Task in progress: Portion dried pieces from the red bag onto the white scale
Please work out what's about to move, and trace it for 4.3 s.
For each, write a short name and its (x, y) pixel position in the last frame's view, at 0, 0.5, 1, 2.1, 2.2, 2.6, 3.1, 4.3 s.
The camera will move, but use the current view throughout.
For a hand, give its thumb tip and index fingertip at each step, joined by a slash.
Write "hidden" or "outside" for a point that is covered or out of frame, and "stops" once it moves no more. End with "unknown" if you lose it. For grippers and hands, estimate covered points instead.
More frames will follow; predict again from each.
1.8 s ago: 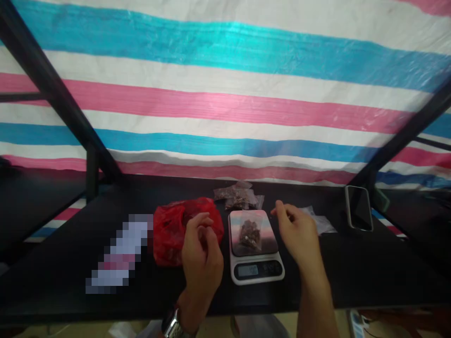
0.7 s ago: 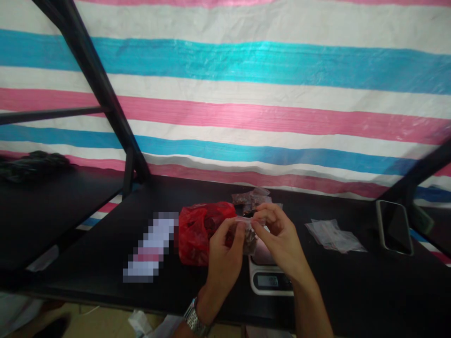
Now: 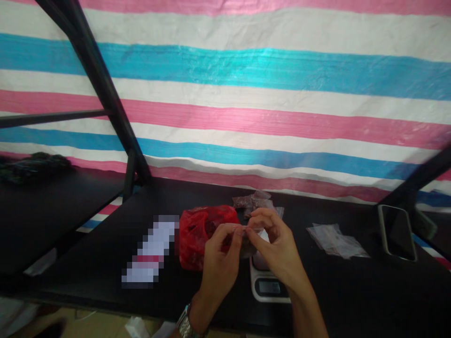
small clear zip bag: (247, 243) (258, 200) hidden hidden hidden hidden hidden hidden
small clear zip bag: hidden hidden hidden hidden hidden hidden (329, 234) (210, 269)
left hand: (240, 228)/(245, 234) (201, 227)/(210, 225) (183, 239)/(196, 230) (189, 266)/(205, 267) (191, 262)/(206, 268) (212, 252)/(225, 264) (251, 265)/(265, 262) (230, 281)/(212, 246)
right hand: (246, 229)/(250, 217) (268, 189)/(271, 189) (228, 218)/(223, 210) (313, 227)/(313, 226) (307, 221)/(305, 219) (302, 222)/(304, 217) (331, 224)/(327, 223) (220, 262)/(206, 268)

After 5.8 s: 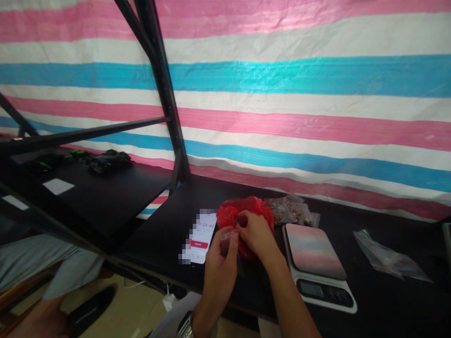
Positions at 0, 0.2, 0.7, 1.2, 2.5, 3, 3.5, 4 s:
small clear zip bag: (229, 244) (230, 244) (245, 247) (253, 235) (251, 266) (245, 259) (243, 257) (241, 247)
small clear plastic scoop cup: hidden hidden (255, 224) (261, 221) (267, 246) (262, 241) (262, 239) hidden
left hand: (235, 231)/(234, 228) (235, 227)/(238, 227) (252, 241)/(243, 224) (258, 233)/(249, 215) (258, 263)/(250, 246) (256, 251)/(246, 236) (252, 245)/(242, 234) (250, 236)/(243, 230)
right hand: (239, 224)/(234, 221) (241, 231)/(236, 228) (259, 219)/(256, 217) (268, 225)/(263, 216) (272, 250)/(265, 247) (265, 242)/(262, 239) (260, 241)/(257, 237) (253, 238)/(248, 233)

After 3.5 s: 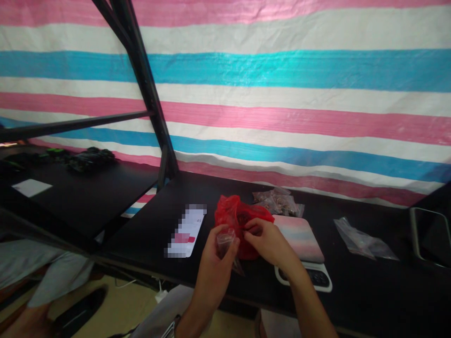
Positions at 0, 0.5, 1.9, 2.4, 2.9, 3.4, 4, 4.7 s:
small clear zip bag: (228, 249) (225, 240) (239, 226) (237, 239) (247, 251) (245, 243) (242, 236) hidden
small clear plastic scoop cup: (247, 231) hidden (248, 208) (258, 223) (257, 233) (250, 233) (248, 220) hidden
left hand: (236, 236)/(227, 227) (234, 228)/(228, 223) (246, 225)/(239, 210) (244, 236)/(241, 226) (250, 254)/(248, 243) (248, 245)/(243, 237) (247, 234)/(239, 211) unknown
right hand: (246, 233)/(243, 230) (238, 231)/(235, 226) (256, 217)/(251, 201) (257, 226)/(253, 222) (262, 235)/(253, 231) (252, 235)/(246, 231) (256, 229)/(245, 215) (239, 211)/(235, 209)

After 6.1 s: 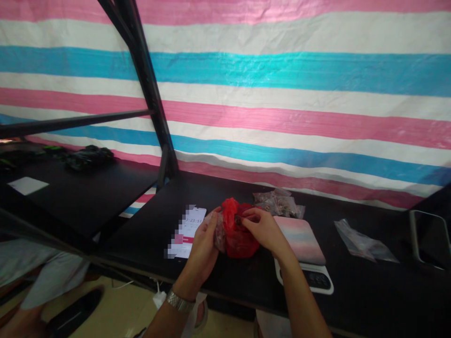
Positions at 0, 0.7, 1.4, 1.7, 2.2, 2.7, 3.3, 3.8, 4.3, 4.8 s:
small clear zip bag: (218, 231) (216, 226) (246, 225) (245, 226) (224, 227) (219, 223) (216, 223) (241, 231) (239, 230) (231, 226)
small clear plastic scoop cup: (240, 221) (240, 217) (253, 210) (252, 207) hidden hidden (240, 217) (252, 208) (244, 210) hidden
left hand: (220, 210)/(223, 207) (219, 209)/(214, 204) (252, 222)/(239, 200) (253, 222)/(238, 201) (230, 215)/(213, 205) (221, 206)/(212, 204) (219, 206)/(209, 202) (249, 226)/(233, 201) (245, 225)/(231, 201) (238, 224)/(222, 203)
right hand: (243, 220)/(240, 218) (245, 215)/(244, 213) (258, 218)/(252, 205) (260, 214)/(254, 199) (242, 213)/(237, 210) (238, 217)/(234, 213) (244, 213)/(243, 210) (259, 211)/(259, 196) (251, 216)/(248, 201) (246, 218)/(243, 218)

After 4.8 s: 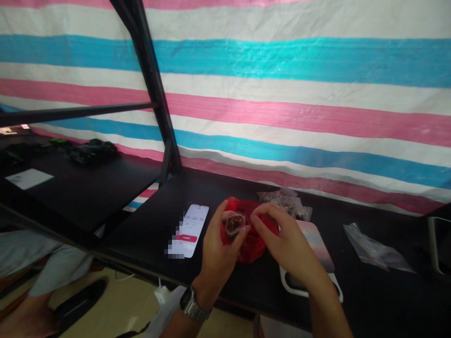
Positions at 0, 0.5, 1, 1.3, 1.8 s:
small clear zip bag: (235, 227) (266, 226) (295, 237) (302, 244) (305, 243)
left hand: (242, 225)/(225, 202) (259, 225)/(252, 205) (289, 231)/(296, 225) (289, 235)/(295, 232) (268, 230)/(272, 229)
right hand: (250, 219)/(247, 219) (277, 218)/(275, 222) (310, 232)/(306, 236) (320, 229)/(315, 234) (332, 221)/(323, 219)

